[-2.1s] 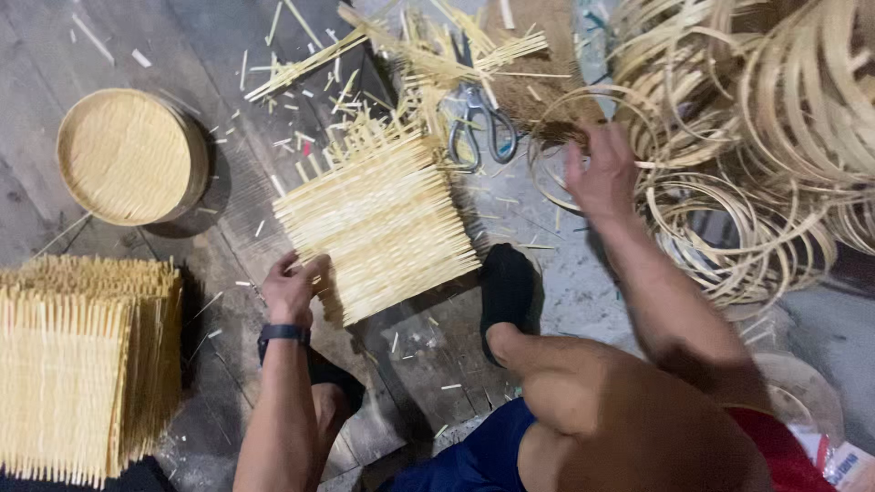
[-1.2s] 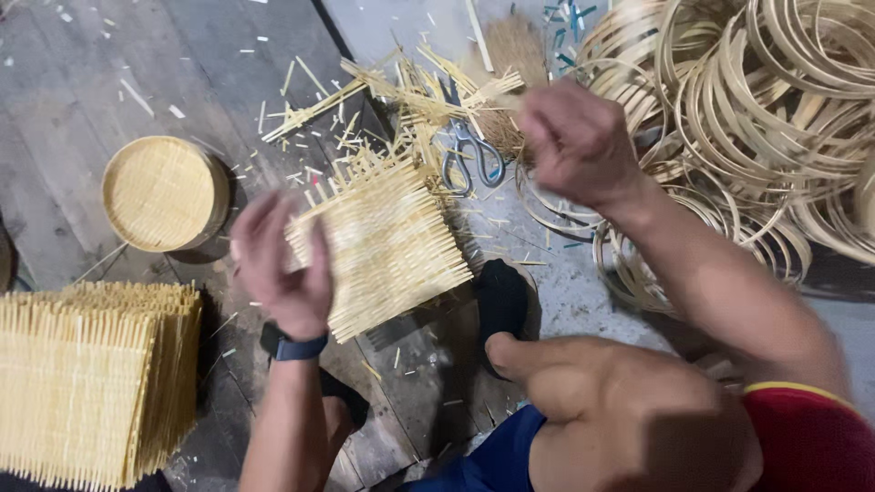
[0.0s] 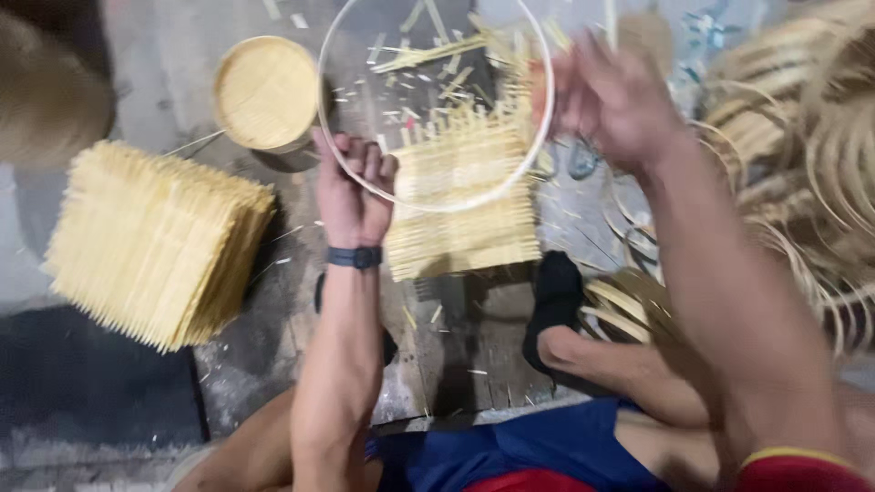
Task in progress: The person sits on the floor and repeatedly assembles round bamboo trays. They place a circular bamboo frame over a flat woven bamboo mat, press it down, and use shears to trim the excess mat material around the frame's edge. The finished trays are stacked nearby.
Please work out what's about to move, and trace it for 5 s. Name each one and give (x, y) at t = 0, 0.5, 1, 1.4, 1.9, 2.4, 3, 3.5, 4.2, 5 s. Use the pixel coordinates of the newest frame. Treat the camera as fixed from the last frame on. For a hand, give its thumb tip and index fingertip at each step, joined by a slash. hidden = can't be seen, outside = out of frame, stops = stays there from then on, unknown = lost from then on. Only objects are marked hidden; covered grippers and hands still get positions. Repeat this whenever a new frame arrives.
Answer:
thin bamboo hoop: (436, 93) (452, 188) (432, 150) (426, 167) (454, 192) (450, 198) (452, 198) (446, 200) (455, 194) (458, 195)
left hand: (324, 132)/(353, 149) (356, 132)/(359, 168) (333, 156)/(356, 173) (341, 166)/(355, 170) (395, 201)/(388, 197) (394, 204)/(386, 200) (396, 207)/(389, 207) (395, 205)/(382, 204) (433, 146)/(434, 139) (438, 141)/(436, 142)
right hand: (574, 44)/(541, 75) (504, 115)/(524, 152) (513, 146)/(509, 127) (502, 170)/(493, 151) (508, 174)/(511, 166) (505, 183)/(509, 175) (509, 184)/(513, 178) (483, 197)/(489, 168) (437, 262)/(428, 217) (461, 141)/(464, 135)

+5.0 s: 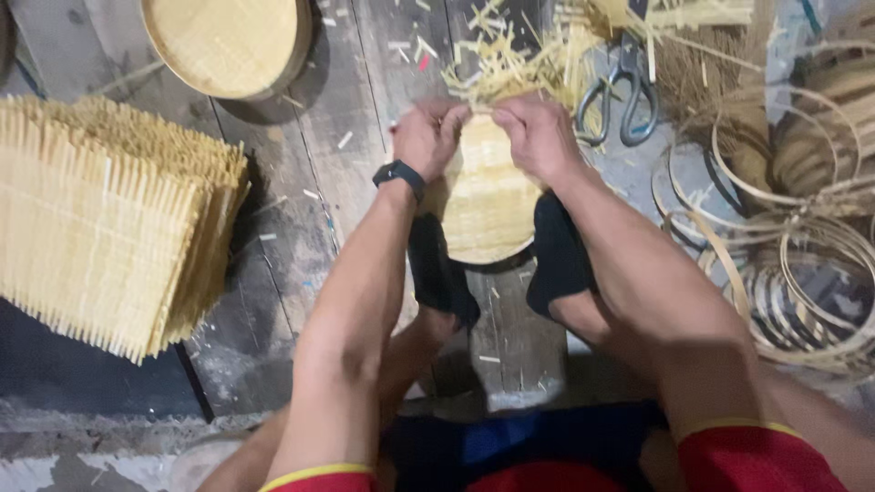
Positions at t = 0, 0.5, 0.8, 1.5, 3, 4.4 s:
thin bamboo hoop: (488, 186) (493, 185) (484, 188) (485, 183) (478, 158) (475, 160)
woven bamboo mat: (488, 186) (491, 184) (480, 188) (485, 185) (478, 159) (477, 160)
large metal shears: (622, 75) (622, 75) (622, 75) (622, 75) (622, 75) (613, 165)
left hand: (464, 107)/(461, 105) (447, 99)/(419, 79) (411, 176)/(405, 177) (417, 184)/(420, 176) (347, 202)/(343, 193) (510, 173)/(435, 121)
right hand: (499, 118)/(503, 107) (441, 84)/(439, 97) (413, 148)/(442, 132) (554, 100)/(567, 90) (460, 207)/(452, 136) (616, 189)/(650, 156)

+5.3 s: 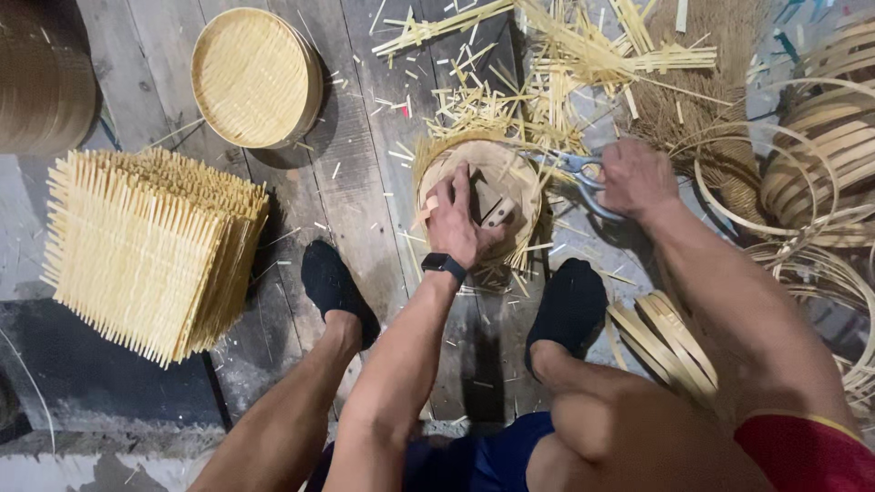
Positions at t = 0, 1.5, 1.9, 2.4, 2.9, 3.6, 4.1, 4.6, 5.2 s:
large metal shears: (577, 171) (555, 163) (551, 165) (554, 164) (548, 165) (552, 161) (546, 161) (534, 161) (597, 102)
round wooden mold with handle: (479, 200) (479, 207) (475, 210) (477, 209) (483, 213) (475, 212) stops
left hand: (501, 232)/(463, 163) (487, 245)/(468, 163) (496, 255)/(465, 177) (499, 240)/(446, 171) (485, 255)/(484, 171) (488, 248)/(455, 172) (470, 259)/(472, 174) (508, 237)/(474, 185) (437, 169)/(425, 160)
right hand: (592, 180)/(610, 166) (582, 171)/(594, 154) (578, 173)/(590, 156) (578, 176)/(589, 155) (566, 174)/(585, 150) (581, 173)/(596, 153) (565, 169)/(578, 144) (551, 175)/(570, 146) (586, 140)/(597, 137)

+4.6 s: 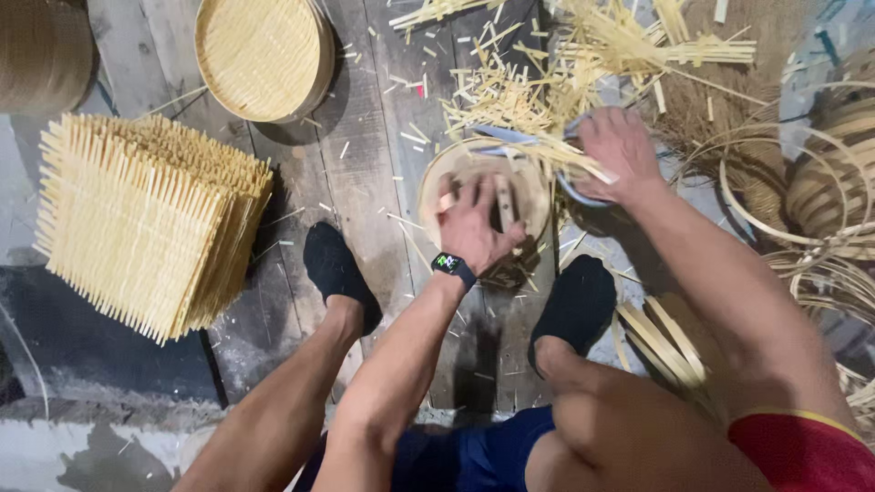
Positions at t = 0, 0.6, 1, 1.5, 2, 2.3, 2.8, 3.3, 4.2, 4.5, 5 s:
thin bamboo hoop: (484, 200) (486, 201) (496, 214) (497, 214) (497, 206) (492, 185) (515, 182) (511, 182) (462, 190) (375, 91) (270, 53)
woven bamboo mat: (484, 200) (486, 201) (496, 214) (497, 214) (497, 206) (492, 185) (513, 179) (508, 178) (462, 190) (375, 91) (270, 53)
large metal shears: (554, 150) (623, 90) stops
round wooden mold with handle: (485, 201) (485, 205) (494, 218) (497, 217) (495, 201) (491, 184) (533, 198) (530, 197) (615, 198) stops
left hand: (522, 228)/(489, 172) (450, 154)/(439, 143) (482, 156)/(480, 152) (439, 211)/(435, 213) (434, 216)/(441, 216) (460, 232)/(466, 237) (478, 232)/(468, 205) (476, 195)/(476, 174) (438, 260)/(454, 242) (369, 178)/(375, 163) (309, 118)/(316, 99)
right hand: (570, 164)/(591, 134) (608, 129)/(620, 126) (548, 184)/(553, 183) (554, 225)/(555, 222) (558, 220)/(553, 221) (541, 218)/(541, 222) (539, 200)/(534, 184) (531, 201)/(522, 186) (660, 203)/(616, 179) (662, 206)/(632, 173) (657, 200)/(635, 173)

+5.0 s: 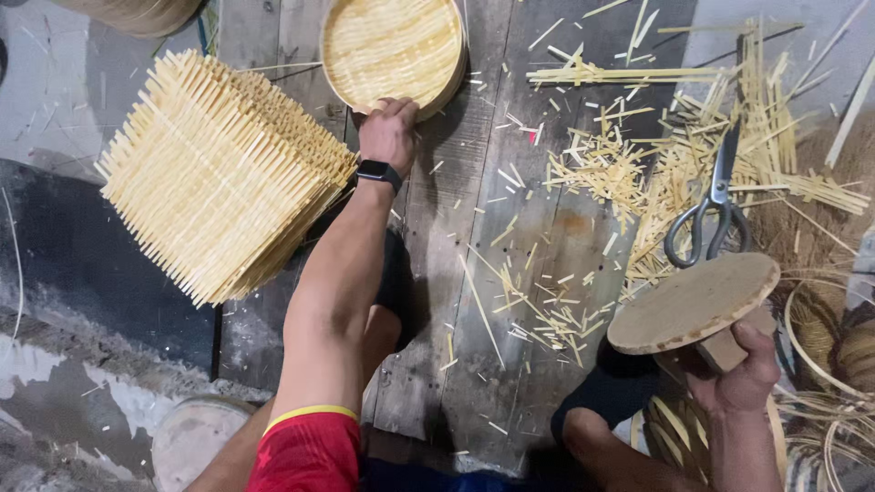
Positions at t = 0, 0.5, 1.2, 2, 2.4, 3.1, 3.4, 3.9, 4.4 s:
round wooden mold with handle: (694, 306) (620, 279) (552, 245) (552, 245) hidden hidden hidden hidden hidden
woven bamboo mat: (209, 178) (209, 178) (194, 202) (106, 226) (565, 287) (584, 263) stops
thin bamboo hoop: hidden hidden hidden hidden hidden outside outside outside (749, 265)
left hand: (402, 122)/(415, 106) (446, 168)/(442, 134) (282, 213)/(226, 166) (131, 190)/(128, 177) (523, 347)/(553, 327) (481, 240)/(469, 231) (454, 227)/(421, 204) (576, 274)/(564, 236) (550, 286)/(569, 225)
right hand: (743, 327)/(717, 288) (677, 294)/(631, 256) (622, 288)/(595, 290) (628, 301)/(606, 302) (650, 286)/(628, 265) (659, 262)/(682, 248) outside outside outside

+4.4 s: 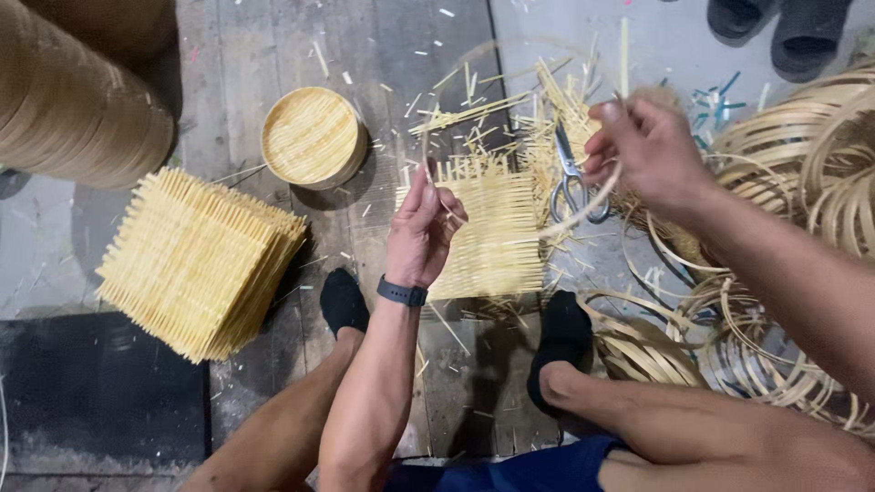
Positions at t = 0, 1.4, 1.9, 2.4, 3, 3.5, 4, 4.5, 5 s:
woven bamboo mat: (474, 232) (474, 232) (474, 232) (474, 232) (474, 232) (474, 232) (474, 232) (470, 213) (474, 211)
thin bamboo hoop: (524, 144) (480, 223) (470, 203) (467, 229) (468, 219) (474, 221) stops
left hand: (430, 192)/(431, 160) (397, 177)/(409, 198) (384, 175)/(392, 198) (413, 232)/(405, 224) (416, 229)/(408, 223) (421, 228)/(411, 227) (457, 213)/(451, 189) (459, 190)/(454, 171) (457, 176)/(455, 174)
right hand: (604, 110)/(588, 120) (545, 153)/(523, 179) (536, 154)/(535, 195) (518, 213)/(521, 205) (516, 206)/(520, 199) (522, 203)/(525, 200) (518, 208)/(521, 203) (454, 286)/(450, 239) (454, 281)/(448, 243)

